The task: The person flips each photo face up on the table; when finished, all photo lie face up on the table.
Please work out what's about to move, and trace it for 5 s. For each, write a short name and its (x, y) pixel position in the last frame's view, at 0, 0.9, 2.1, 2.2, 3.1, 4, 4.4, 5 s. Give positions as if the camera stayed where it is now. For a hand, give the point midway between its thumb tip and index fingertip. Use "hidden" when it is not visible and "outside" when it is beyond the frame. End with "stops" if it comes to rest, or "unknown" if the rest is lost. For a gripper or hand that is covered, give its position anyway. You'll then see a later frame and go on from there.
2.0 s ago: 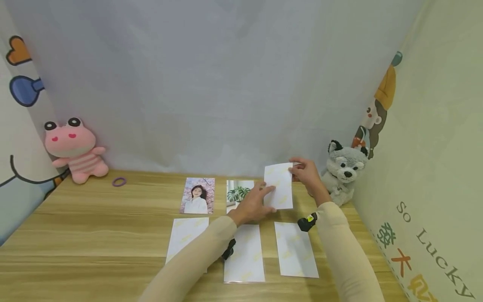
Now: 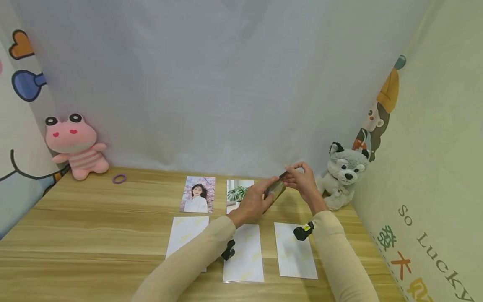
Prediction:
left hand: (271, 183) (266, 182) (258, 176) (258, 176) (257, 183) (263, 198) (264, 199) (266, 204)
right hand: (284, 167) (282, 168) (281, 182) (280, 182) (286, 183) (288, 179) (286, 179) (283, 185)

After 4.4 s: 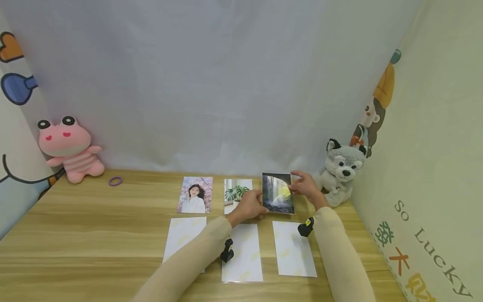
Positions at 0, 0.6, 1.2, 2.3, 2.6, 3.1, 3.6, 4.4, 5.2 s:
left hand: (262, 198) (264, 203) (263, 200) (264, 202) (264, 200) (272, 207) (281, 245) (281, 256) (281, 257)
right hand: (284, 177) (281, 183) (283, 185) (283, 186) (284, 184) (284, 191) (290, 212) (292, 220) (293, 212)

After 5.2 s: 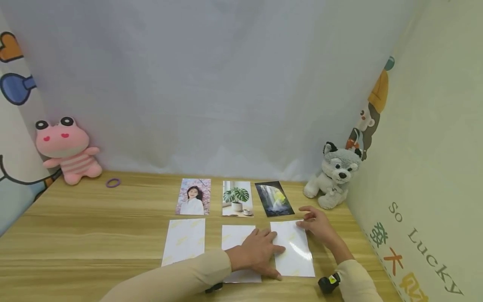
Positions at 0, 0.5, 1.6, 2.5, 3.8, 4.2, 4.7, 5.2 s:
red parrot photo: (292, 247) (293, 249) (294, 230) (294, 224) (288, 226) (286, 226) (284, 217) (283, 214)
left hand: (279, 257) (279, 257) (294, 242) (294, 222) (287, 212) (284, 210) (275, 200) (267, 195)
right hand: (291, 213) (292, 220) (299, 204) (299, 202) (300, 197) (299, 196) (295, 201) (296, 206)

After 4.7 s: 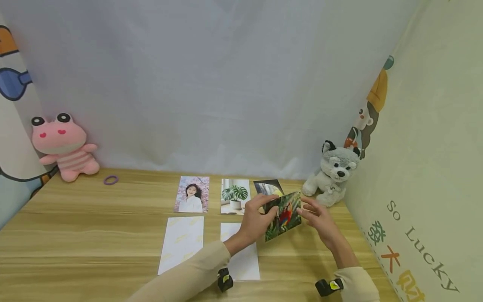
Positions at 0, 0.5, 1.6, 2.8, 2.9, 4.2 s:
red parrot photo: (283, 216) (281, 212) (284, 214) (289, 225) (290, 227) (289, 242)
left hand: (274, 198) (266, 193) (263, 200) (271, 226) (271, 229) (272, 252)
right hand: (293, 199) (295, 205) (296, 204) (299, 204) (300, 204) (291, 215)

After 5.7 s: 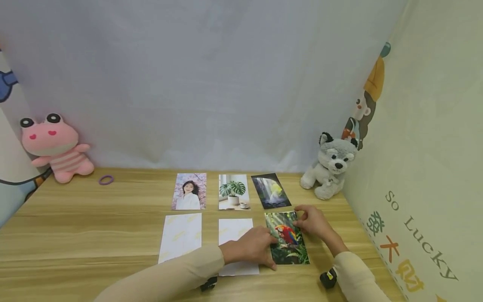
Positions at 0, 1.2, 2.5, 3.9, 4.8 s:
aurora group photo: (236, 234) (236, 234) (238, 248) (240, 230) (241, 225)
left hand: (272, 250) (244, 242) (226, 257) (247, 236) (242, 210)
right hand: (288, 213) (268, 203) (245, 207) (251, 199) (252, 192)

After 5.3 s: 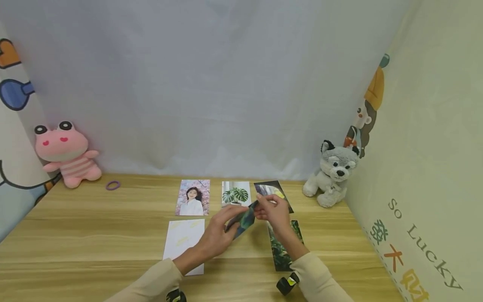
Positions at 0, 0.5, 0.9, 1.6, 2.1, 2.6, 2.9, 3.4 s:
aurora group photo: (244, 221) (241, 215) (237, 211) (238, 211) (244, 218) (241, 228) (241, 234) (241, 244)
left hand: (242, 212) (235, 203) (226, 196) (224, 196) (226, 212) (223, 228) (225, 240) (225, 256)
right hand: (254, 194) (253, 197) (254, 203) (255, 203) (259, 200) (254, 203) (253, 207) (248, 215)

